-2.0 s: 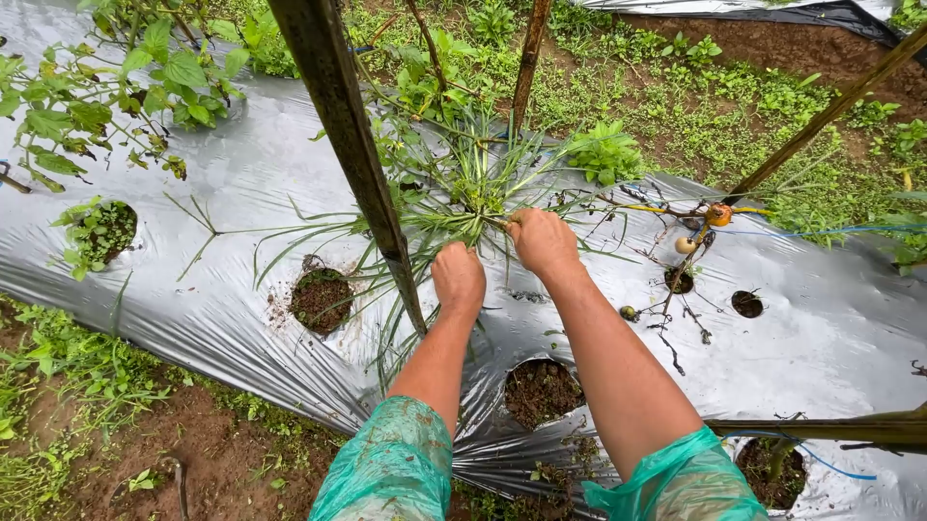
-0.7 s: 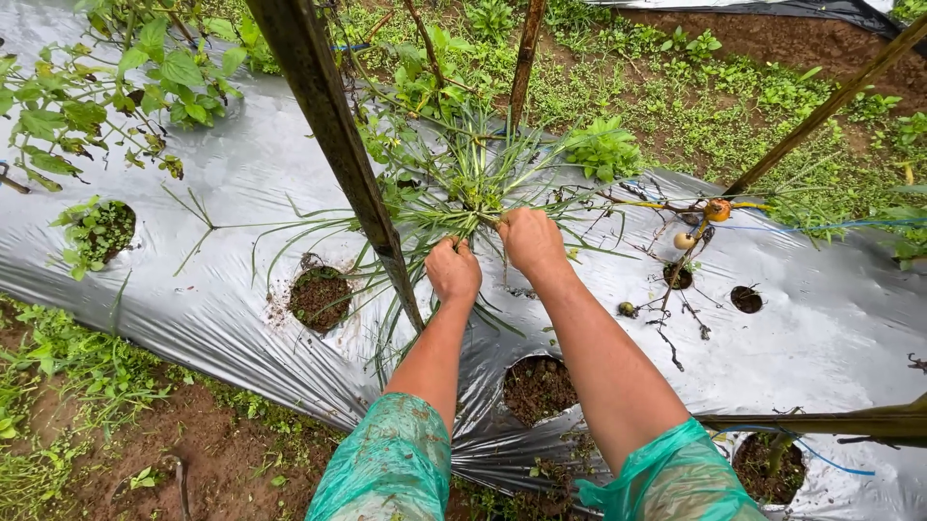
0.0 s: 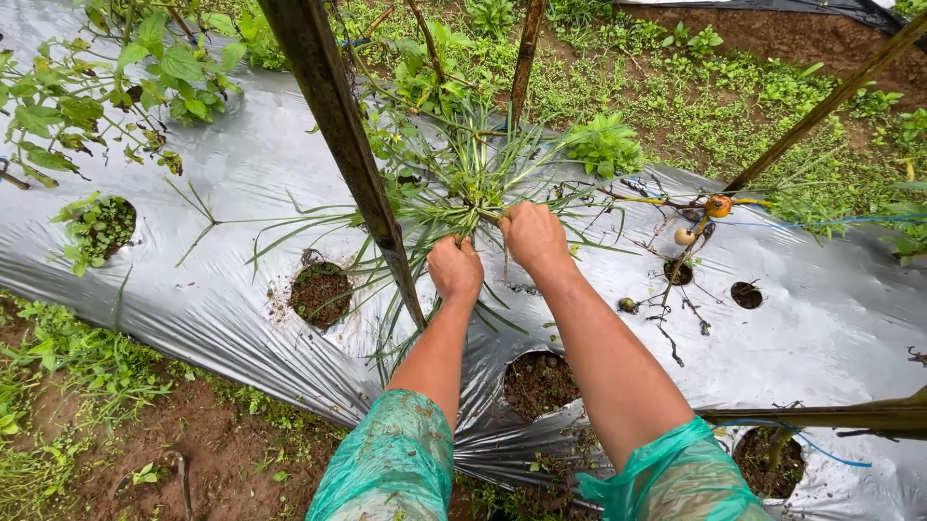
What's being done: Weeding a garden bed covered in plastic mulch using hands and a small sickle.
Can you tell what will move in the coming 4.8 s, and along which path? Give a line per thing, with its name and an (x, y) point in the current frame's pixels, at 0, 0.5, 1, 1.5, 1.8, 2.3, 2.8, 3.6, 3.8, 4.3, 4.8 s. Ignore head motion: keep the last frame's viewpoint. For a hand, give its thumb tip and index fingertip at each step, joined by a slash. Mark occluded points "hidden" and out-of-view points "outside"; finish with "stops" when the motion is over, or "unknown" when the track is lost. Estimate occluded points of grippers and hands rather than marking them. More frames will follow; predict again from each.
small knife with pale handle: (497, 220) (489, 221) (495, 212) (496, 215) (498, 216) (496, 214) (491, 215) (505, 226) (508, 234) (495, 248) (511, 250)
bunch of long grass blades: hidden hidden hidden hidden hidden (452, 226) (451, 223) (451, 224) (454, 229) (453, 253) (461, 253)
left hand: (465, 243)/(467, 245) (459, 241)/(460, 246) (457, 236)/(452, 237) (452, 236)/(436, 229) (446, 231)/(444, 234) (448, 239)/(440, 228) (447, 239)/(438, 229) (458, 239)/(437, 225) (460, 257)/(438, 237) (440, 279)/(436, 275) (456, 279)/(457, 279)
right hand: (504, 223)/(505, 237) (500, 224)/(501, 236) (503, 215)/(504, 222) (506, 217)/(504, 225) (506, 217)/(505, 226) (505, 219)/(500, 225) (502, 220)/(500, 236) (514, 227)/(514, 228) (522, 234)/(521, 238) (501, 257)/(509, 272) (497, 260)/(511, 270)

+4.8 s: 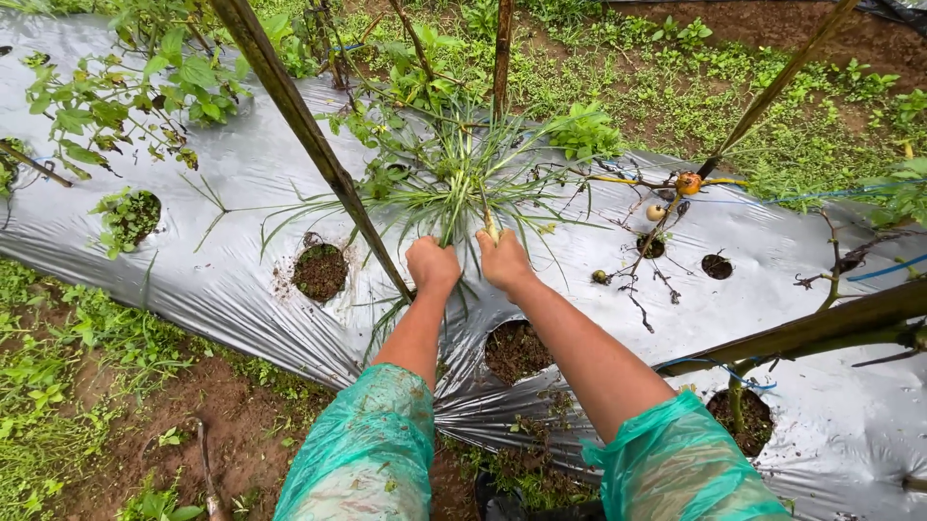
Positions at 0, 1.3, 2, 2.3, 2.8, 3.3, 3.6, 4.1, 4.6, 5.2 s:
small knife with pale handle: (491, 226) (468, 206) (397, 197) (390, 206) (440, 219) (464, 258) (539, 323) (669, 446) outside outside
bunch of long grass blades: (448, 232) (434, 258) (364, 233) (350, 242) (307, 274) (376, 300) (451, 341) (596, 430) outside outside
left hand: (443, 255)/(445, 255) (439, 284)/(432, 276) (380, 249)/(383, 256) (382, 258)/(372, 278) (347, 276)/(337, 297) (412, 307)/(421, 320) (478, 344)/(478, 364) (591, 432)/(572, 459) outside outside
right hand: (477, 234)/(493, 246) (439, 238)/(459, 237) (368, 231)/(389, 224) (363, 229)/(387, 234) (416, 233)/(420, 247) (446, 283)/(449, 286) (520, 348)/(511, 352) (650, 469)/(662, 453) outside outside

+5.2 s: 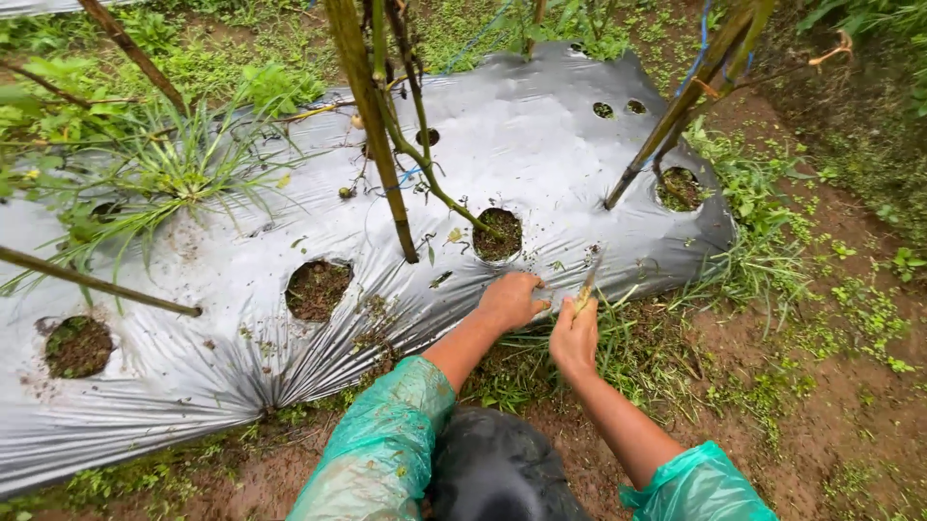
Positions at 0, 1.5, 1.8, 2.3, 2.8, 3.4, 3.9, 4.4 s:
small knife with pale handle: (585, 291) (216, 182) (222, 167) (211, 213) (237, 189) (207, 194) (241, 281) (111, 375)
left hand: (544, 304)/(541, 288) (197, 234)/(175, 208) (212, 220)/(172, 210) (160, 253)/(178, 250) (152, 246)/(176, 244) (240, 283)/(254, 249) (232, 346)/(245, 335) (113, 473)/(104, 453)
right hand: (565, 301)/(579, 300) (219, 198)/(231, 193) (227, 182)/(233, 180) (224, 214)/(240, 226) (247, 197)/(264, 206) (216, 226)/(234, 218) (249, 277)/(289, 287) (116, 382)/(173, 365)

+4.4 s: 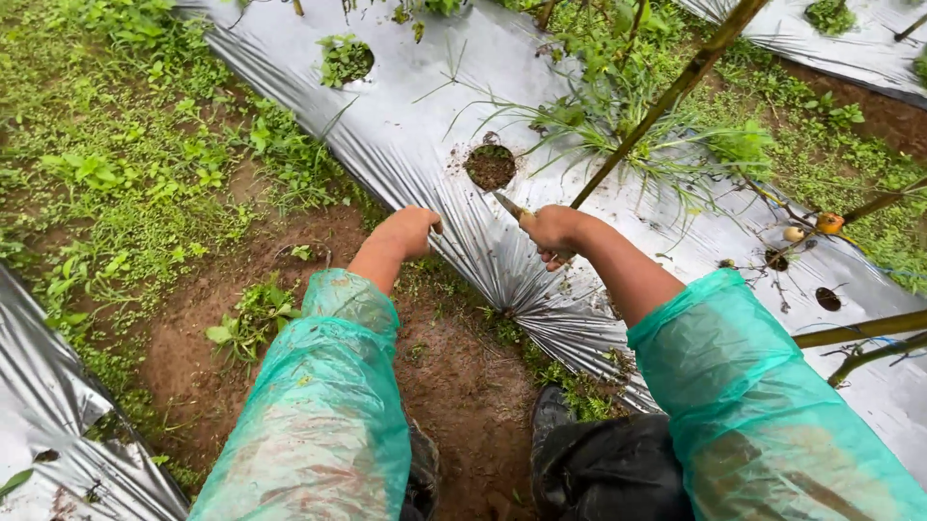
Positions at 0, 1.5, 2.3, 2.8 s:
small knife with pale handle: (517, 211) (246, 238) (206, 273) (205, 265)
wooden-handled weeding sickle: (326, 316) (326, 316) (315, 308) (275, 208)
left hand: (431, 248)/(438, 233) (277, 261)/(276, 279) (234, 287)/(217, 292) (226, 283)/(222, 285)
right hand: (521, 220)/(537, 242) (259, 258)/(273, 265) (310, 313)/(320, 322) (270, 212)/(275, 220)

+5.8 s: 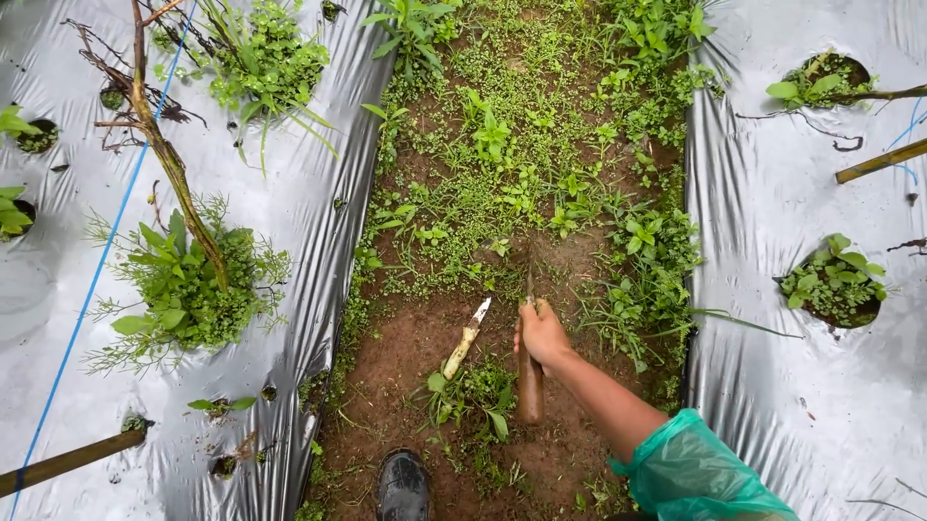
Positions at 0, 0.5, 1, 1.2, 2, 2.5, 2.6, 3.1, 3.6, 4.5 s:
wooden-handled weeding sickle: (530, 326) (585, 272) (517, 300) (547, 272) (544, 285) (481, 357) (486, 341) (490, 319) (447, 244) (422, 224)
right hand: (526, 313)/(528, 313) (582, 260)/(577, 267) (515, 286)/(509, 294) (547, 262)/(540, 272) (544, 275)/(538, 281) (470, 333)/(465, 340) (479, 319)/(476, 323) (475, 296)/(478, 291) (347, 456)/(379, 406) outside/(426, 519)

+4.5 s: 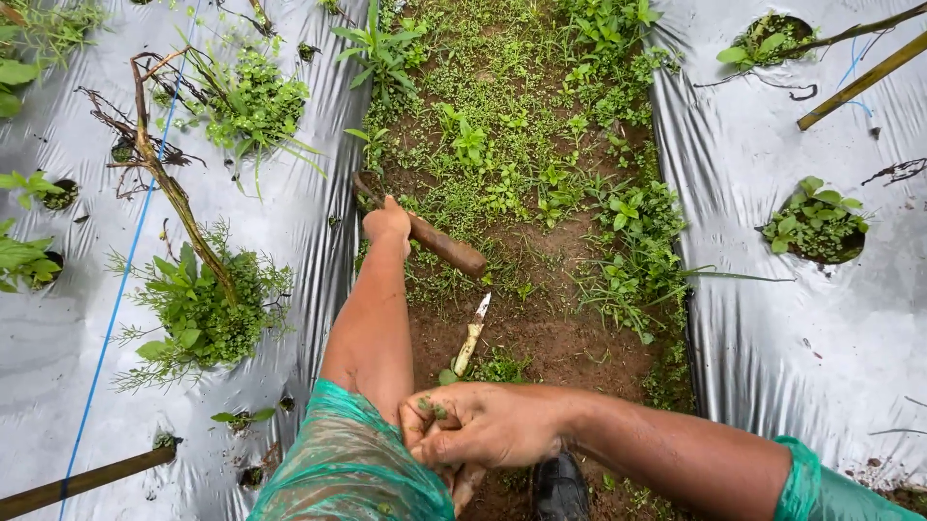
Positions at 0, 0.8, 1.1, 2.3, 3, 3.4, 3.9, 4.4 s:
small knife with pale handle: (472, 336) (472, 336) (472, 336) (472, 336) (482, 352) stops
wooden-handled weeding sickle: (410, 224) (489, 270) (526, 245) (545, 254) (571, 276) (539, 338) (541, 322) (549, 282)
left hand: (387, 200)/(391, 216) (460, 237)/(458, 261) (429, 268)/(427, 272) (432, 300)/(426, 285) (463, 365)/(465, 350) (452, 300)/(447, 296) (434, 302)/(429, 301) (430, 303)/(427, 302)
right hand: (410, 455)/(421, 454) (482, 260)/(488, 259) (520, 236)/(521, 249) (541, 245)/(536, 254) (570, 261)/(567, 265) (530, 317)/(527, 322) (534, 302)/(531, 308) (553, 263)/(550, 268)

